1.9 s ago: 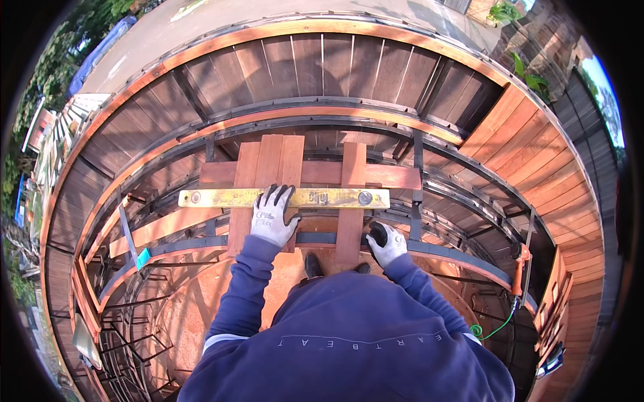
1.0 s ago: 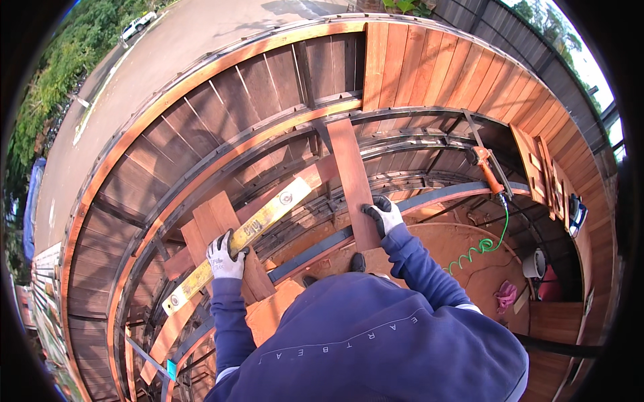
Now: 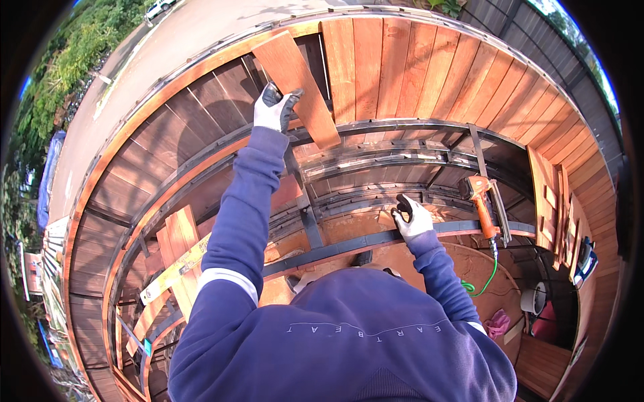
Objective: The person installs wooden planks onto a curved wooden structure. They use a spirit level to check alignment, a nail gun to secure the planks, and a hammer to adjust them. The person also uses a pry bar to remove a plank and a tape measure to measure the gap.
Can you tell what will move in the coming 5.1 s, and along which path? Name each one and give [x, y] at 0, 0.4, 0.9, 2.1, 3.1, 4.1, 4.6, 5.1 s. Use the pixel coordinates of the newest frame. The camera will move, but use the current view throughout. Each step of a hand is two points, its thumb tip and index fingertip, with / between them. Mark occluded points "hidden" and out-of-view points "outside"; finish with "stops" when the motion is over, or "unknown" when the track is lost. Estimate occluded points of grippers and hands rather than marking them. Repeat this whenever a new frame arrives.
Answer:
reddish-brown wooden plank: [299, 88] [316, 75] [316, 78] [293, 170] [146, 320] [159, 296] stops
reddish-brown wooden plank: [169, 259] [169, 259] [169, 259] [169, 259] [169, 259] [175, 276] [146, 286] [139, 270]
yellow spirit level: [201, 251] [201, 251] [201, 251] [201, 251] [198, 255] [213, 225] [211, 235] [198, 259]
left hand: [298, 96]/[292, 85] [314, 77]/[309, 67] [317, 115]/[313, 103] [323, 213]/[313, 197] [174, 336]/[158, 336] [184, 281]/[171, 277] [160, 288]/[160, 284] [148, 272]/[149, 261]
right hand: [395, 214]/[400, 197] [396, 226]/[404, 212] [347, 32]/[340, 6] [345, 196]/[335, 188] [237, 241]/[219, 222] [298, 249]/[294, 222] [294, 253]/[290, 227] [281, 261]/[272, 233]

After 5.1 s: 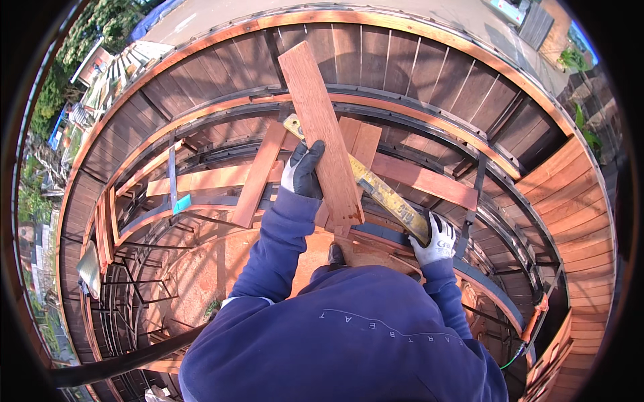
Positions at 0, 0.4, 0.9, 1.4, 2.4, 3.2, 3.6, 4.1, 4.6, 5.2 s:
reddish-brown wooden plank: [321, 136] [503, 117] [529, 138] [523, 141] [531, 143] stops
yellow spirit level: [362, 178] [388, 191] stops
left hand: [317, 145]/[322, 135] [487, 147]/[484, 132] [520, 148]/[518, 140] [511, 153]/[509, 142] [508, 161]/[510, 154] [508, 161]/[510, 156] [509, 161]/[511, 157] [512, 163]/[509, 159] [514, 166]/[509, 158] [437, 168]/[420, 155]
right hand: [415, 239]/[432, 213] [519, 248]/[534, 233] [581, 179]/[590, 165] [561, 143]/[567, 120] [563, 142]/[565, 120] [567, 146]/[569, 123] [569, 146]/[569, 122] [564, 143]/[570, 122] [554, 134]/[566, 118] [558, 131]/[567, 115]

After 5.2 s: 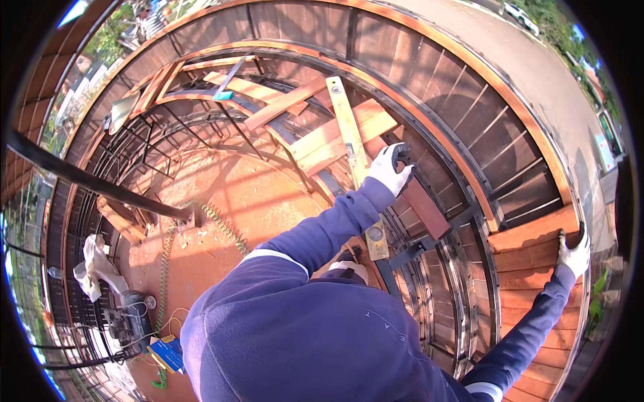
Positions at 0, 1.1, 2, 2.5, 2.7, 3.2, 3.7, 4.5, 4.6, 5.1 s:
yellow spirit level: [358, 164] [431, 109] [569, 180] [566, 184] [566, 182] [572, 179] stops
left hand: [415, 171]/[408, 153] [430, 147]/[435, 135] [537, 203]/[546, 194] [529, 211]/[537, 202] [527, 213]/[536, 204] [541, 214]/[544, 204] stops

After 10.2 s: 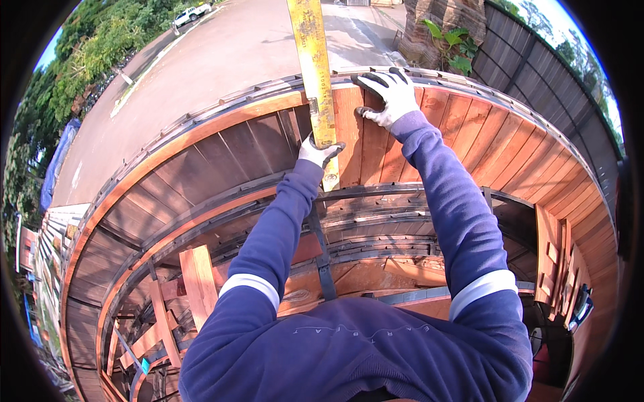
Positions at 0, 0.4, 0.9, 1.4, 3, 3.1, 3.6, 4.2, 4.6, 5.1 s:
yellow spirit level: [317, 80] [313, 88] [314, 87] [314, 88] [311, 45] [303, 42] [159, 274] [207, 286] [207, 274] [207, 274]
left hand: [337, 145]/[330, 130] [334, 145]/[327, 133] [333, 143]/[327, 132] [334, 144]/[327, 133] [332, 148]/[307, 132] [328, 150]/[301, 133] [230, 334]/[198, 333] [231, 338]/[202, 331] [340, 178]/[326, 156] [347, 173]/[335, 163]
right hand: [361, 110]/[356, 78] [357, 109]/[353, 77] [358, 109]/[354, 77] [358, 108]/[355, 77] [368, 106]/[362, 68] [369, 105]/[363, 65] [368, 95]/[366, 62] [364, 103]/[363, 66] [359, 104]/[360, 64] [356, 106]/[359, 64]

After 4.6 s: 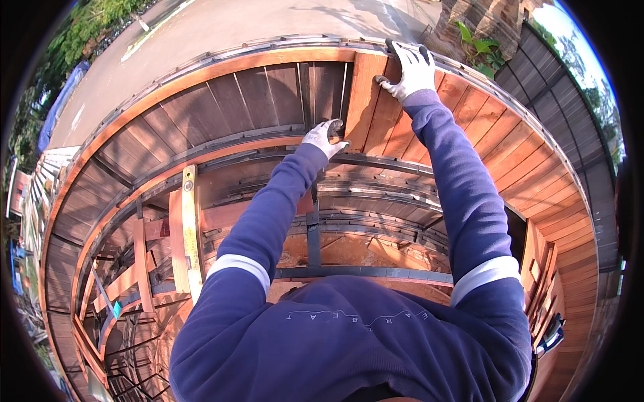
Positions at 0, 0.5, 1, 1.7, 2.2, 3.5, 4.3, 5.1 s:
reddish-brown wooden plank: [363, 102] [359, 101] [344, 95] [357, 101] [351, 99] [359, 111] [362, 104] [359, 103]
orange pneumatic nail gun: hidden hidden [474, 265] [491, 250] [419, 125] [377, 111] [350, 183] [361, 181]
left hand: [346, 143]/[335, 120] [352, 141]/[342, 130] [349, 138]/[332, 126] [354, 141]/[340, 134] [348, 139]/[338, 129] [352, 145]/[344, 132] [361, 133]/[349, 125] [356, 133]/[344, 125]
right hand: [379, 76]/[389, 40] [377, 78]/[388, 40] [478, 278]/[499, 270] [476, 262]/[488, 255] [402, 150]/[414, 142] [369, 131]/[383, 108] [364, 200]/[363, 172] [373, 198]/[375, 172]

